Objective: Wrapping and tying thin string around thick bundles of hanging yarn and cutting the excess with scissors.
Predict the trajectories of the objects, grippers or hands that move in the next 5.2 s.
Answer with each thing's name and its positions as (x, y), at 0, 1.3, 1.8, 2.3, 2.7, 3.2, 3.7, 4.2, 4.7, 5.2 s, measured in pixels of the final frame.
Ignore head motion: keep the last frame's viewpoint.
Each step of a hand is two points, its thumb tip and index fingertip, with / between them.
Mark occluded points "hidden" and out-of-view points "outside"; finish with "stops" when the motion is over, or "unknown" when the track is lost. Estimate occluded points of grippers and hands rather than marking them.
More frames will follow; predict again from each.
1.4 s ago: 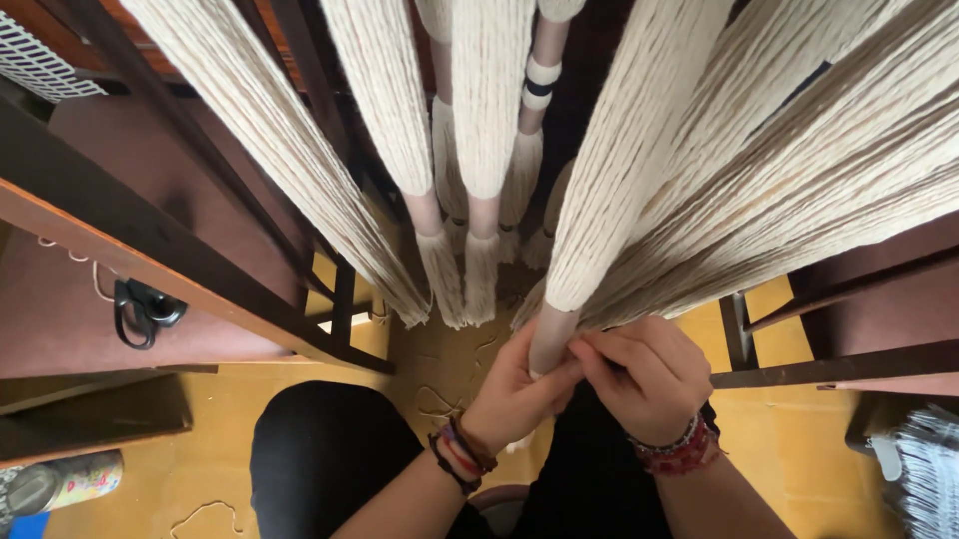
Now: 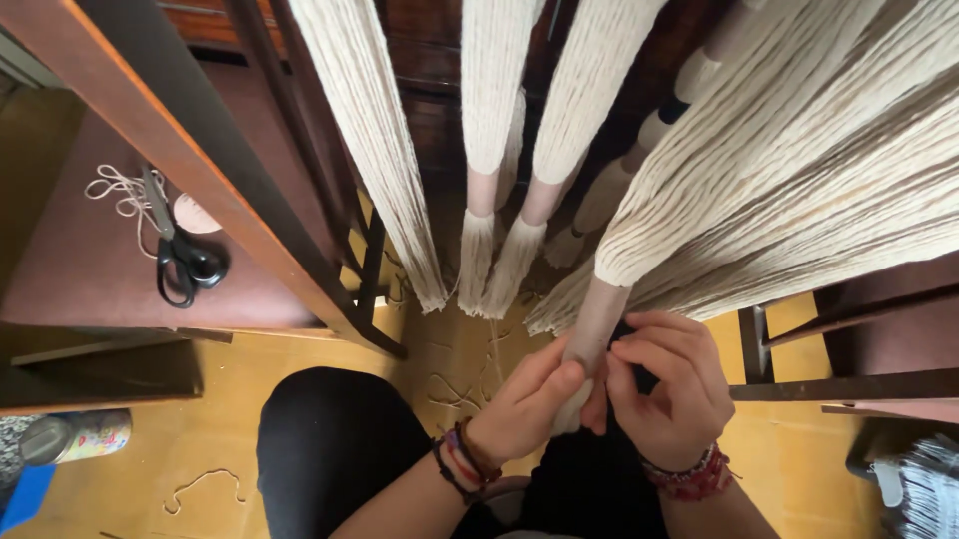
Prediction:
cream yarn bundle with mauve wrap: (629, 247) (629, 255) (627, 266) (625, 273) (630, 269) (633, 267) (635, 261) (638, 261) (635, 258) (644, 260)
left hand: (581, 366)/(604, 379) (589, 368)/(601, 370) (571, 350)/(608, 369) (575, 352)/(601, 384) (584, 352)/(610, 348) (592, 356)/(592, 340) (591, 359)/(586, 355) (599, 362)/(611, 343) (595, 369)/(607, 341) (598, 361)/(595, 336)
right hand: (617, 342)/(622, 350) (609, 332)/(649, 368) (610, 333)/(635, 359) (609, 335)/(635, 364) (594, 350)/(624, 373) (603, 334)/(629, 362) (603, 335)/(627, 363) (599, 354)/(617, 376) (606, 344)/(627, 365) (605, 348)/(619, 364)

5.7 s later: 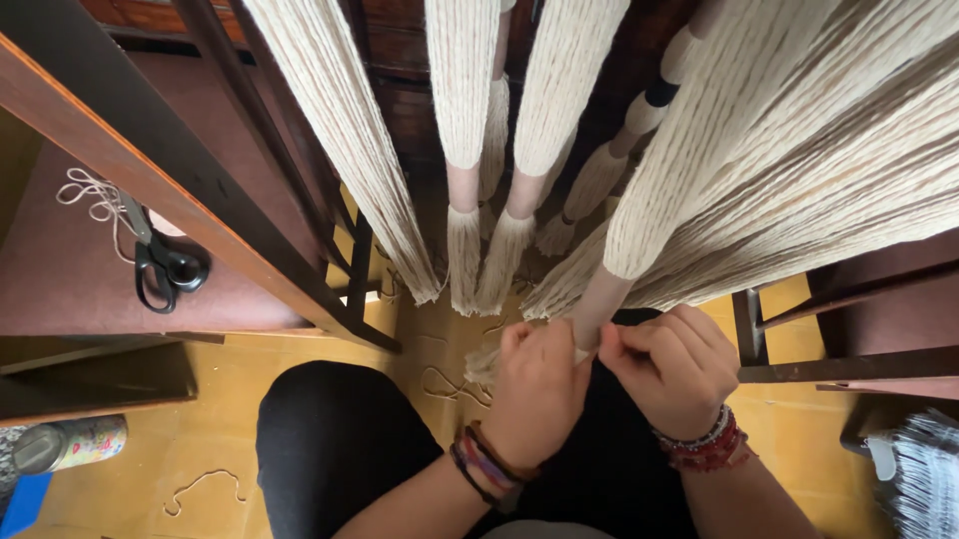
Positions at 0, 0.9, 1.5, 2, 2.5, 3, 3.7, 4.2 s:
cream yarn bundle with mauve wrap: (635, 241) (642, 229) (636, 247) (633, 248) (615, 246) (606, 256) (602, 260) (611, 239)
left hand: (590, 347)/(572, 357) (593, 338)/(571, 338) (579, 341)/(575, 315) (590, 350)/(589, 327) (583, 371)/(605, 354) (545, 380)/(567, 381) (552, 358)/(555, 387) (597, 332)/(597, 306)
right hand: (610, 316)/(624, 343) (614, 298)/(632, 339) (579, 339)/(599, 367) (593, 343)/(612, 354) (593, 333)/(609, 342) (595, 332)/(608, 344) (584, 337)/(611, 355) (638, 292)/(624, 272)

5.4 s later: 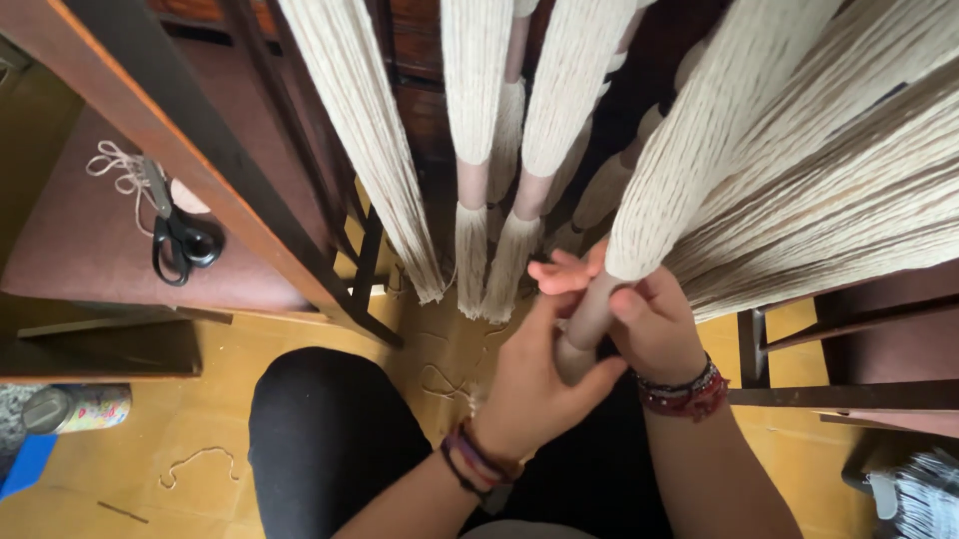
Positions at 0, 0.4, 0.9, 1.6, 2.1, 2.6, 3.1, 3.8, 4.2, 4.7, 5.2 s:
cream yarn bundle with mauve wrap: (641, 241) (636, 238) (648, 195) (625, 173) (626, 180) (623, 172) (623, 178) (626, 182) (626, 184) (623, 188) (613, 195)
cream yarn bundle with mauve wrap: (547, 139) (547, 139) (547, 139) (576, 150) (582, 153) (581, 141) (555, 113) stops
left hand: (613, 357)/(588, 311) (622, 323)/(592, 302) (567, 276)/(563, 242) (549, 214)/(548, 174) (553, 216)/(553, 180) (551, 204)/(556, 171) (579, 252)/(571, 235) (602, 248)/(577, 210) (645, 206)/(618, 189) (680, 206)/(650, 205) (602, 250)/(574, 215)
right hand: (615, 291)/(583, 281) (621, 286)/(590, 256) (615, 226)/(592, 220) (629, 207)/(608, 170) (624, 214)/(607, 178) (620, 212)/(604, 173) (584, 254)/(601, 223) (574, 264)/(591, 220) (557, 278)/(575, 226) (547, 296)/(558, 251) (537, 307)/(543, 268)

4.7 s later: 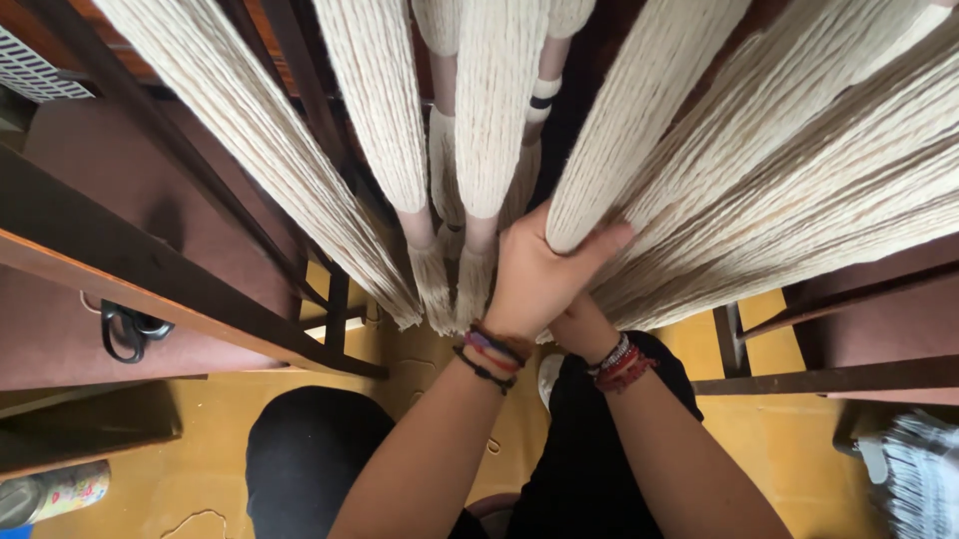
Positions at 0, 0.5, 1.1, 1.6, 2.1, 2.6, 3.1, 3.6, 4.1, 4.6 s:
cream yarn bundle with mauve wrap: (578, 207) (570, 213) (564, 249) (565, 248) (575, 200) (580, 184) (577, 191) (570, 193) (567, 182) (574, 180)
left hand: (632, 226)/(604, 225) (563, 275)/(531, 242) (525, 310)/(561, 291) (561, 335)/(549, 291) (548, 293)/(534, 264) (515, 289)/(504, 252) (508, 320)/(499, 297) (541, 249)/(533, 225) (547, 230)/(533, 222) (475, 262)/(458, 215)
right hand: (520, 319)/(525, 272) (511, 331)/(513, 290) (588, 314)/(572, 284) (558, 318)/(565, 311) (534, 252)/(544, 209) (519, 282)/(545, 240) (510, 307)/(541, 316) (565, 242)/(568, 213) (558, 220)/(557, 192) (548, 263)/(551, 221)

